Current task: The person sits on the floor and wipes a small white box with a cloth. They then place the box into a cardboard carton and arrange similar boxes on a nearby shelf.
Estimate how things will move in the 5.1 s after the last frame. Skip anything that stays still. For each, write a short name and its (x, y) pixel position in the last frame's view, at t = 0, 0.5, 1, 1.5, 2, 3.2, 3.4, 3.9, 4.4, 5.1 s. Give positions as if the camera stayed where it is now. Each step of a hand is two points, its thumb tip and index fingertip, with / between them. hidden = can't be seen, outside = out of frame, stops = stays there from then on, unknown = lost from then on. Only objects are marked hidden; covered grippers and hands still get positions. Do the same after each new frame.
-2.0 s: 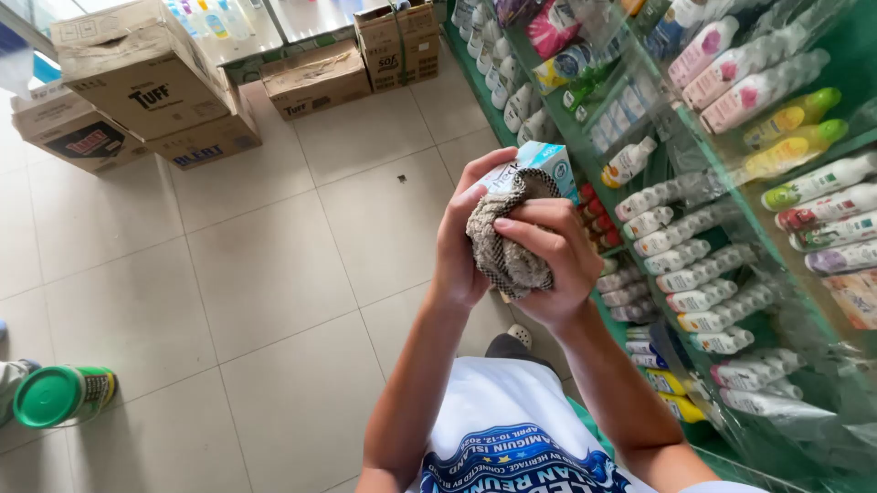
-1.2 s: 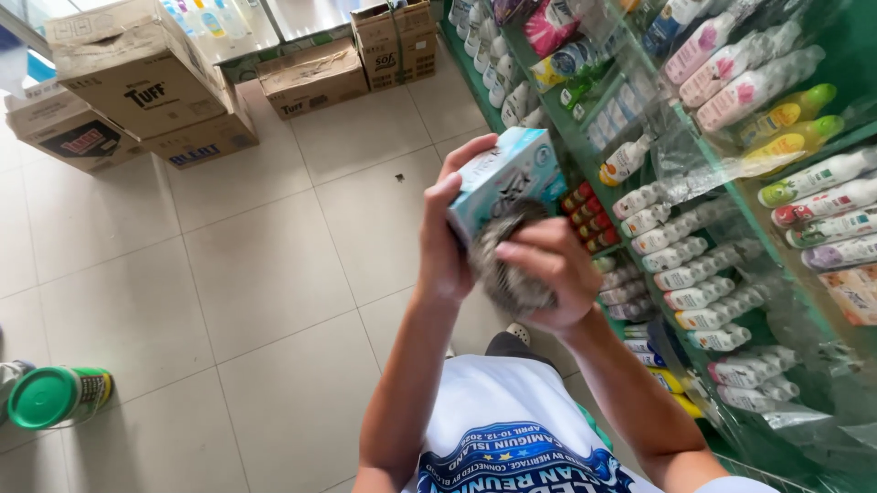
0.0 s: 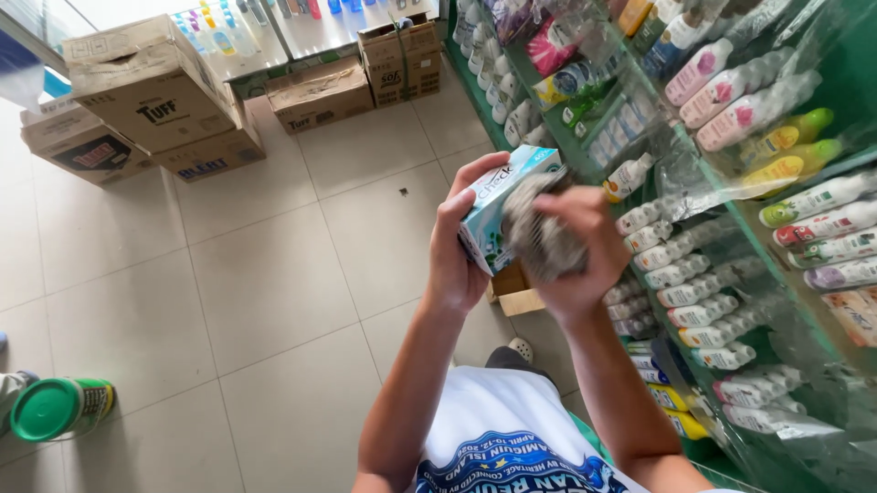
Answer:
small white and blue Check soap box: (502, 203) (505, 212) (504, 222) (506, 219) (509, 194) (502, 221) (506, 220) (512, 212) (530, 227) (502, 220)
gray knitted cloth: (543, 227) (555, 212) (560, 201) (555, 212) (519, 256) (560, 234) (572, 215) (584, 206) (609, 223) (572, 208)
left hand: (467, 191)/(498, 151) (475, 195)/(503, 156) (475, 204)/(508, 160) (481, 205)/(512, 161) (462, 199)/(491, 152) (483, 269)/(510, 141) (502, 277)/(509, 151) (519, 272)/(496, 182) (498, 283)/(521, 187) (462, 234)/(499, 177)
right hand: (510, 238)/(536, 202) (525, 223)/(550, 184) (529, 218)/(556, 174) (529, 222)/(546, 190) (497, 280)/(508, 240) (531, 254)/(551, 210) (541, 230)/(562, 192) (554, 218)/(575, 186) (581, 241)/(619, 209) (538, 221)/(566, 179)

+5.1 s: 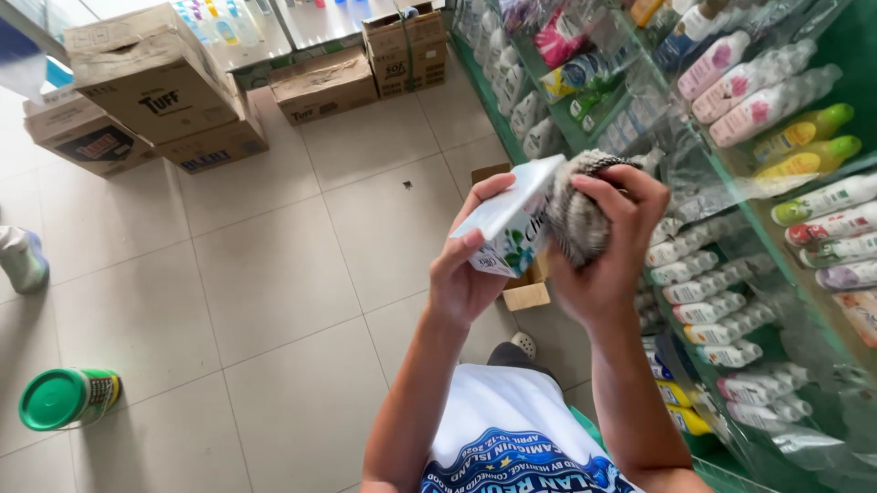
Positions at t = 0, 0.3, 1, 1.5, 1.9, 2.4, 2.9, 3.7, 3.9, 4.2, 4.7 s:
small white and blue Check soap box: (510, 219) (498, 213) (507, 227) (503, 239) (487, 223) (479, 230) (478, 225) (480, 234) (475, 234) (478, 243) (488, 227)
gray knitted cloth: (581, 208) (545, 236) (578, 231) (574, 246) (529, 279) (548, 232) (534, 269) (539, 270) (536, 259) (561, 219) (535, 272)
left hand: (470, 233)/(507, 175) (461, 203)/(488, 182) (454, 285)/(508, 190) (500, 303)/(505, 211) (491, 292)/(488, 204) (487, 303)/(482, 199) (499, 304)/(482, 201) (504, 321)/(491, 215) (497, 317)/(482, 212) (500, 327)/(480, 221) (501, 309)/(486, 209)
right hand: (546, 220)/(576, 179) (536, 266)/(556, 221) (554, 249)/(577, 216) (547, 265)/(568, 222) (507, 305)/(521, 261) (524, 252)/(545, 210) (510, 291)/(528, 248) (526, 301)/(535, 247) (521, 291)/(530, 235) (535, 242)/(558, 196) (525, 292)/(525, 254)

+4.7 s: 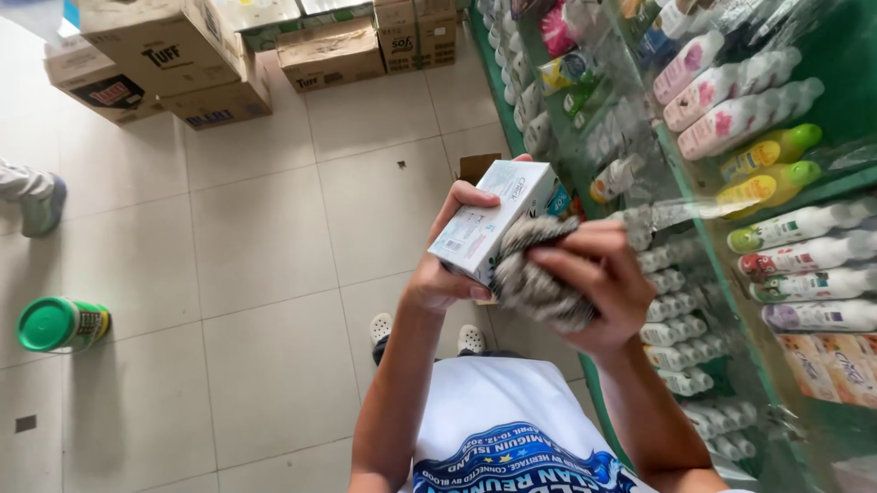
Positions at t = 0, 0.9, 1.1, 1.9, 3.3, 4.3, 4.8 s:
small white and blue Check soap box: (496, 219) (503, 223) (513, 208) (495, 227) (513, 238) (493, 219) (503, 228)
gray knitted cloth: (540, 273) (563, 242) (534, 276) (553, 247) (604, 210) (583, 244) (593, 239)
left hand: (499, 307)/(497, 200) (531, 312)/(527, 204) (517, 304)/(521, 203) (518, 316)/(516, 213) (511, 318)/(526, 217) (483, 303)/(495, 197) (509, 316)/(524, 208)
right hand: (526, 292)/(532, 252) (549, 256)/(550, 206) (508, 292)/(514, 247) (526, 261)/(535, 206) (558, 214)/(594, 171) (543, 264)/(576, 206) (546, 260)/(583, 196)

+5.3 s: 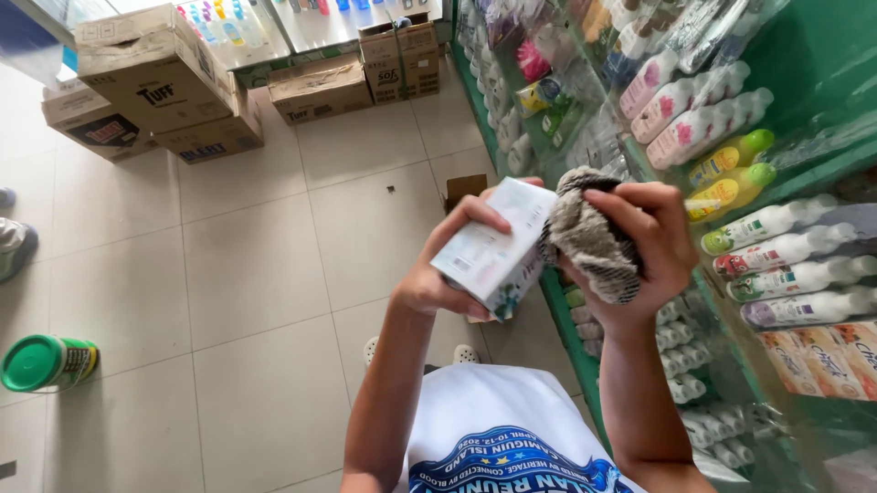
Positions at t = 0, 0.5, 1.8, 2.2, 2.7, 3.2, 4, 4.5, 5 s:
small white and blue Check soap box: (496, 246) (488, 234) (485, 223) (496, 213) (480, 229) (484, 227) (509, 218) (497, 233) (521, 250)
gray knitted cloth: (591, 234) (556, 257) (536, 260) (507, 321) (564, 250) (550, 288) (528, 299) (547, 278) (608, 210)
left hand: (489, 335)/(510, 235) (493, 319)/(502, 215) (497, 296)/(502, 199) (479, 276)/(494, 192) (454, 288)/(475, 199) (448, 286)/(474, 196) (501, 295)/(515, 207) (510, 306)/(511, 222) (529, 321)/(539, 224)
right hand: (539, 245)/(584, 195) (532, 256)/(543, 215) (522, 262)/(526, 220) (489, 324)/(486, 291) (553, 252)/(550, 212) (578, 280)/(543, 242) (508, 289)/(512, 255) (537, 255)/(540, 224) (573, 207)/(595, 175)

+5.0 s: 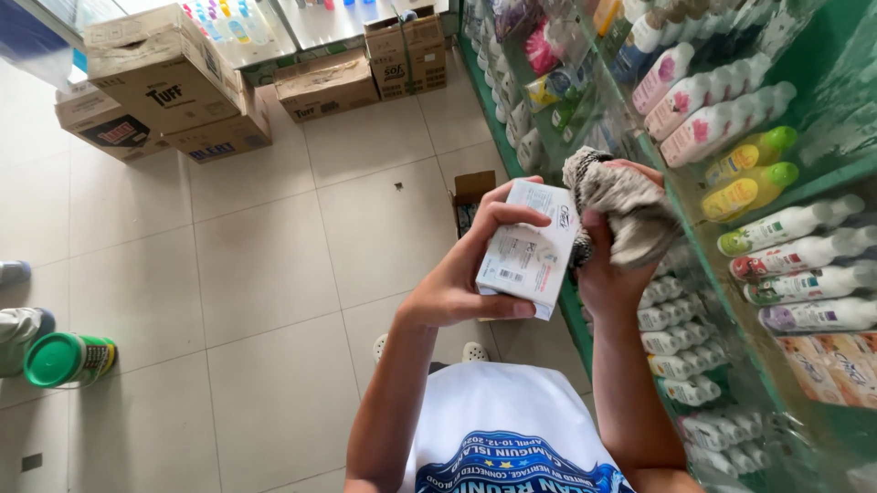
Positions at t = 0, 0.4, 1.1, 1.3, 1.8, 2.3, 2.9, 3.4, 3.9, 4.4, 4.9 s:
small white and blue Check soap box: (528, 248) (517, 231) (513, 208) (497, 227) (509, 216) (489, 205) (504, 194) (504, 199) (494, 199) (517, 183) (510, 170)
gray knitted cloth: (618, 207) (632, 227) (496, 262) (542, 237) (505, 279) (537, 224) (532, 236) (553, 211) (535, 225) (489, 252) (494, 229)
left hand: (536, 321)/(546, 221) (472, 271)/(506, 192) (443, 212)/(478, 177) (454, 219)/(483, 174) (455, 212)/(484, 168) (444, 198)/(474, 154) (450, 189)/(483, 142) (461, 190)/(485, 141) (460, 190)/(485, 142) (468, 200)/(493, 153) (457, 212)/(497, 155)
right hand: (582, 204)/(605, 171) (566, 233)/(609, 198) (497, 297)/(488, 251) (544, 257)/(530, 236) (514, 301)/(485, 293) (541, 248)/(520, 233) (539, 260)/(519, 250) (561, 240)/(532, 224) (543, 246)/(515, 227) (490, 273)/(469, 247) (505, 252)/(480, 224)

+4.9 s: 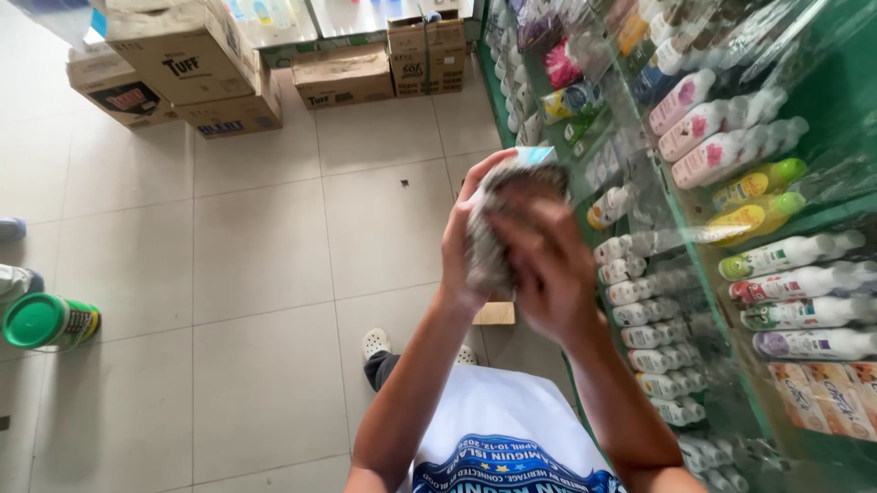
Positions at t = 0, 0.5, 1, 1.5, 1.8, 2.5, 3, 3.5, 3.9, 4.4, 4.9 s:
small white and blue Check soap box: (523, 164) (494, 222) (481, 219) (521, 167) (523, 165) (490, 223) (490, 203) (491, 205) (490, 227) (513, 191) (498, 204)
gray knitted cloth: (503, 222) (536, 167) (516, 195) (503, 228) (506, 224) (541, 173) (541, 208) (545, 208) (545, 199) (529, 236) (545, 215)
left hand: (469, 202)/(510, 149) (476, 199)/(499, 148) (468, 200)/(496, 147) (469, 201)/(498, 150) (472, 200)/(502, 148) (478, 194)/(505, 145) (459, 190)/(494, 142) (455, 190)/(496, 138) (472, 200)/(515, 153) (480, 199)/(518, 151) (467, 195)/(500, 147)
right hand: (513, 246)/(489, 216) (539, 198)/(515, 165) (523, 226)/(500, 197) (502, 258)/(484, 226) (506, 255)/(492, 216) (536, 216)/(523, 167) (533, 246)/(520, 207) (539, 246)/(527, 205) (544, 233)/(535, 192) (535, 269)/(518, 235) (547, 253)/(532, 212)

